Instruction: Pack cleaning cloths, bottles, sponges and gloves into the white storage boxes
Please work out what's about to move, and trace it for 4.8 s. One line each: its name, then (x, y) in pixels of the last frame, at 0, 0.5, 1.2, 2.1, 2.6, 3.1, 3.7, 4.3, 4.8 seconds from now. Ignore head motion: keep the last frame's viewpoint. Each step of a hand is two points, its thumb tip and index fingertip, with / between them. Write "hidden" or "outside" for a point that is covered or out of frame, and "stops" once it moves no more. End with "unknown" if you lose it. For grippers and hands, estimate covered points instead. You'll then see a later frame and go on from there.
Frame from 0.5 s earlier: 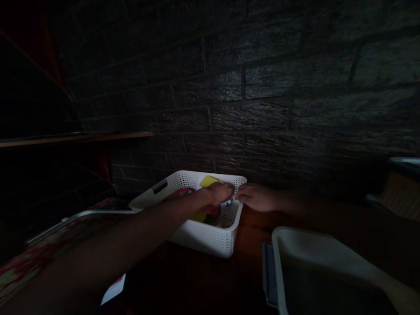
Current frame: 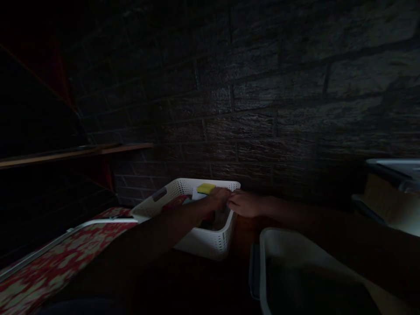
small clear bottle with blue cap and label: (216, 195) (208, 178) (350, 171) (358, 179) (368, 175) (376, 176) (361, 202) (345, 203) (346, 201)
left hand: (234, 195)/(232, 190) (218, 160)/(215, 162) (339, 140)/(345, 147) (358, 193)/(334, 159) (383, 210)/(355, 165) (383, 210)/(358, 173) (370, 192)/(350, 178) (332, 177)/(327, 171) (328, 174)/(325, 171)
right hand: (227, 206)/(229, 211) (253, 194)/(250, 175) (340, 217)/(320, 191) (377, 210)/(338, 175) (381, 211)/(347, 172) (385, 209)/(351, 175) (363, 234)/(327, 193) (356, 273)/(323, 224) (359, 271)/(326, 228)

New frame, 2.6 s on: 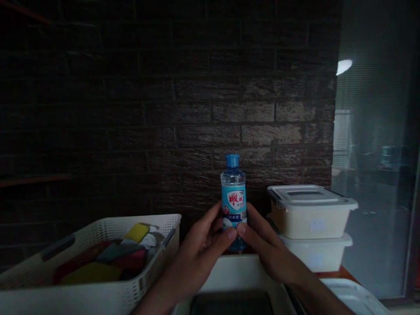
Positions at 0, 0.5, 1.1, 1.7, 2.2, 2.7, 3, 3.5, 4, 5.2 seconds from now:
small clear bottle with blue cap and label: (234, 204) (235, 204) (228, 223) (223, 225) (224, 224) (221, 227) (222, 224) (221, 224) (214, 229) (213, 241)
left hand: (235, 228)/(233, 197) (236, 227)/(235, 203) (228, 216)/(232, 206) (216, 207)/(222, 202) (214, 205)/(222, 202) (214, 206)/(222, 203) (212, 204)/(225, 203) (211, 204)/(222, 205) (208, 201)/(214, 194) (203, 199)/(212, 197)
right hand: (239, 228)/(232, 202) (239, 226)/(229, 205) (228, 248)/(218, 219) (220, 282)/(215, 246) (220, 279)/(217, 249) (223, 285)/(217, 258) (221, 285)/(217, 268) (217, 297)/(217, 257) (216, 289)/(214, 260) (219, 313)/(209, 271)

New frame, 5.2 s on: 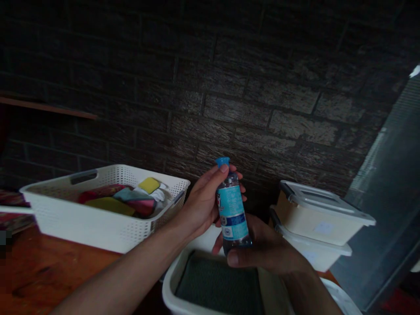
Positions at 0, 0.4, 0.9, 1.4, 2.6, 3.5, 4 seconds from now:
small clear bottle with blue cap and label: (232, 207) (231, 206) (234, 208) (231, 210) (230, 208) (234, 207) (242, 212)
right hand: (229, 267)/(219, 232) (223, 262)/(220, 234) (231, 254)/(226, 250) (232, 258)/(219, 236) (227, 256)/(218, 227) (230, 255)/(222, 242) (262, 250)/(228, 231)

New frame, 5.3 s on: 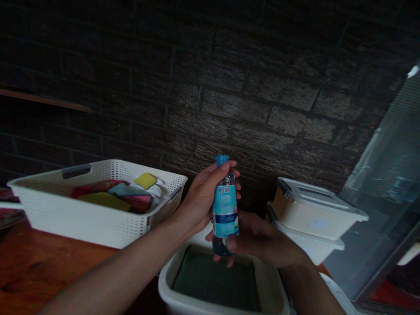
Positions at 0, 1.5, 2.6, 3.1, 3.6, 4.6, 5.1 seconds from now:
small clear bottle with blue cap and label: (225, 207) (221, 202) (231, 202) (247, 213) (257, 227) (253, 245) (252, 242)
left hand: (231, 164)/(236, 163) (226, 160)/(233, 163) (241, 175)/(243, 172) (271, 229)/(272, 212) (277, 255)/(285, 222) (254, 251)/(282, 246) (252, 250)/(283, 242)
right hand: (227, 252)/(216, 235) (227, 248)/(214, 222) (225, 247)/(220, 220) (232, 233)/(236, 225) (243, 232)/(243, 221) (241, 220)/(233, 210) (242, 225)/(230, 211)

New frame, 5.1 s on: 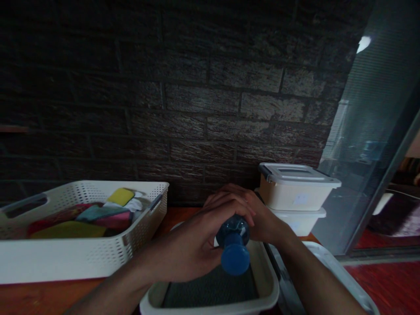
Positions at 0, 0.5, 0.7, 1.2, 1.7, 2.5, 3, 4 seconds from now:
small clear bottle with blue cap and label: (233, 237) (232, 232) (232, 231) (231, 230) (231, 229) (227, 215) (220, 205) (235, 195)
left hand: (232, 245)/(258, 231) (235, 246)/(258, 226) (237, 245)/(257, 224) (238, 248)/(257, 224) (240, 249)/(259, 224) (249, 243)/(251, 212) (208, 179)/(222, 170) (233, 216)/(233, 189)
right hand: (224, 221)/(209, 211) (223, 223)/(218, 219) (224, 223)/(220, 222) (224, 224)/(221, 224) (223, 226)/(224, 227) (223, 232)/(225, 224) (215, 241)/(213, 223) (236, 197)/(237, 185)

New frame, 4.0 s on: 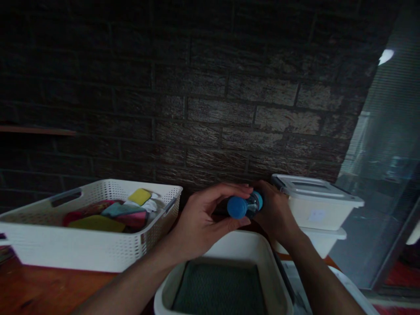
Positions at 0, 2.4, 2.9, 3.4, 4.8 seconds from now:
small clear bottle with blue cap and label: (249, 204) (232, 204) (238, 197) (238, 193) (225, 254)
right hand: (249, 206)/(250, 194) (245, 196)/(223, 225) (245, 193)/(233, 217) (236, 202)/(226, 213) (237, 273)/(228, 247)

